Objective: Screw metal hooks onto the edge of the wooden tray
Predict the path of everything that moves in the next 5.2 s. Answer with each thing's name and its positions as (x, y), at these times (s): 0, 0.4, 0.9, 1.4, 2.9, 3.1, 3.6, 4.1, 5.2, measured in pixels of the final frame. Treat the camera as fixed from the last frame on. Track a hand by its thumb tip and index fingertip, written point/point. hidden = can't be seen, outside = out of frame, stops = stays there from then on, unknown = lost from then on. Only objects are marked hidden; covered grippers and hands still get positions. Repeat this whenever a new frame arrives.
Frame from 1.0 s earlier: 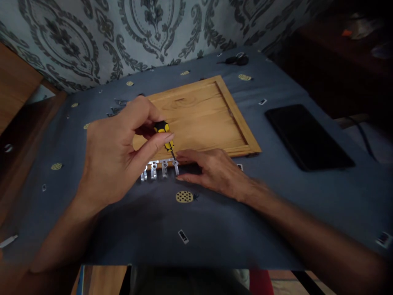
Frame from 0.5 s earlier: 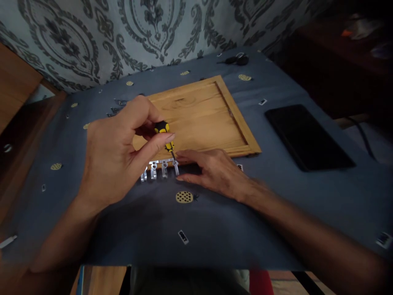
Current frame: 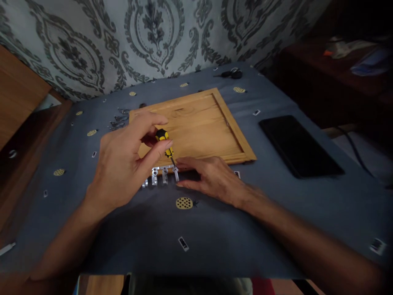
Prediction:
yellow and black screwdriver: (168, 150) (167, 151) (153, 144) (164, 148) (166, 149) (166, 150) (160, 147) (161, 147) (165, 151)
left hand: (169, 140)/(170, 129) (169, 141)/(170, 134) (155, 132)/(155, 122) (165, 138)/(166, 131) (166, 141)/(174, 131) (166, 141)/(174, 132) (159, 137)/(162, 124) (162, 139)/(164, 129) (165, 142)/(171, 130)

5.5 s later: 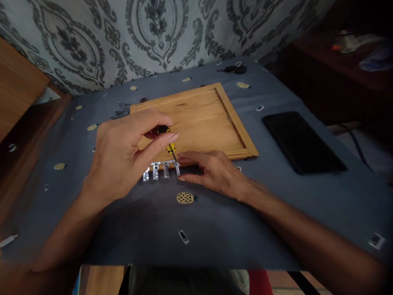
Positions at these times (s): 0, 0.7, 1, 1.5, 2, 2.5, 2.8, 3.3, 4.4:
left hand: (175, 134)/(178, 130) (173, 133)/(173, 128) (170, 132)/(170, 133) (169, 132)/(170, 132) (167, 132)/(171, 131) (175, 133)/(176, 128) (173, 130)/(172, 129) (169, 129)/(173, 129) (169, 132)/(174, 127)

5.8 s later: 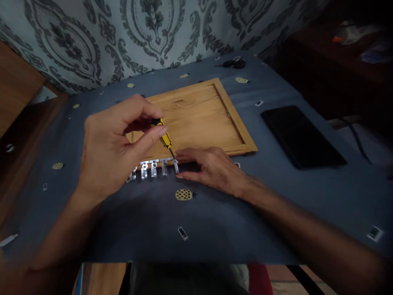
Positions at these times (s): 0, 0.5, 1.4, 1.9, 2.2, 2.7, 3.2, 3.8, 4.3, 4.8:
yellow and black screwdriver: (165, 138) (165, 139) (155, 133) (161, 139) (160, 140) (160, 140) (160, 140) (163, 141) stops
left hand: (167, 128)/(164, 119) (164, 125)/(164, 120) (153, 119)/(151, 111) (161, 127)/(162, 120) (160, 127)/(164, 122) (161, 127)/(164, 122) (162, 128)/(161, 121) (164, 128)/(162, 122) (166, 130)/(166, 124) (165, 128)/(164, 122)
right hand: (178, 175)/(173, 156) (178, 175)/(173, 156) (178, 174)/(173, 155) (178, 174)/(173, 154) (178, 173)/(173, 153) (179, 171)/(173, 152) (182, 162)/(174, 150) stops

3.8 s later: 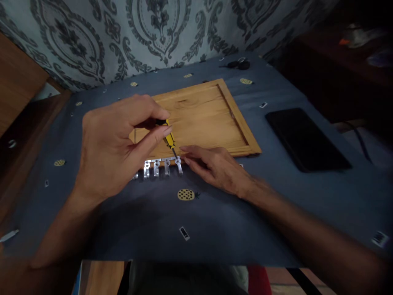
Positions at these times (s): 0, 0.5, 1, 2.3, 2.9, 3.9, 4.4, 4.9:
left hand: (170, 127)/(169, 120) (172, 129)/(173, 123) (171, 126)/(171, 120) (174, 123)/(176, 118) (171, 127)/(181, 121) (171, 123)/(174, 120) (174, 125)/(178, 123) (174, 129)/(175, 130)

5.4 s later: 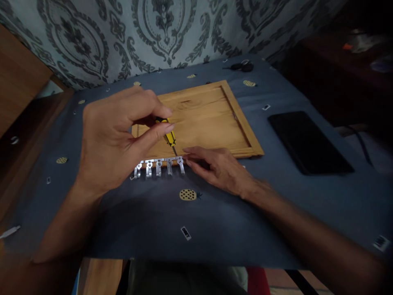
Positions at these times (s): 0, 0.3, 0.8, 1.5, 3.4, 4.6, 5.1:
yellow and black screwdriver: (170, 137) (173, 140) (175, 143) (169, 141) outside (156, 128) (156, 128)
left hand: (174, 122)/(177, 123) (179, 125)/(179, 126) (181, 129)/(184, 130) (177, 127)/(180, 126) outside (112, 116)/(109, 111) unknown
right hand: (189, 162)/(181, 153) (189, 162)/(181, 154) (189, 162)/(181, 154) (189, 162)/(181, 154) (204, 142)/(199, 137) (218, 130)/(216, 125) (219, 129)/(217, 123)

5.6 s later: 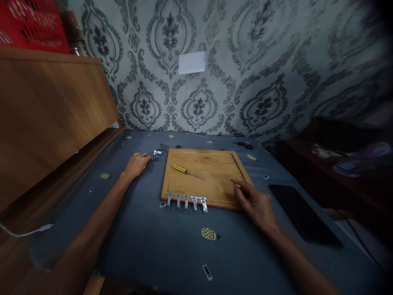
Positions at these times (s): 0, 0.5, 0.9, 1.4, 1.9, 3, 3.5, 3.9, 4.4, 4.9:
silver metal hook: hidden hidden (212, 233) (244, 236) (233, 211) (215, 204) stops
right hand: (235, 186)/(230, 183) (218, 197)/(212, 184) (226, 250)/(215, 242) (246, 251)/(243, 263) (231, 223)/(229, 231) (214, 211)/(216, 222) (215, 211)/(217, 221) (215, 210)/(216, 221) (216, 209)/(214, 218) (227, 211)/(216, 203)

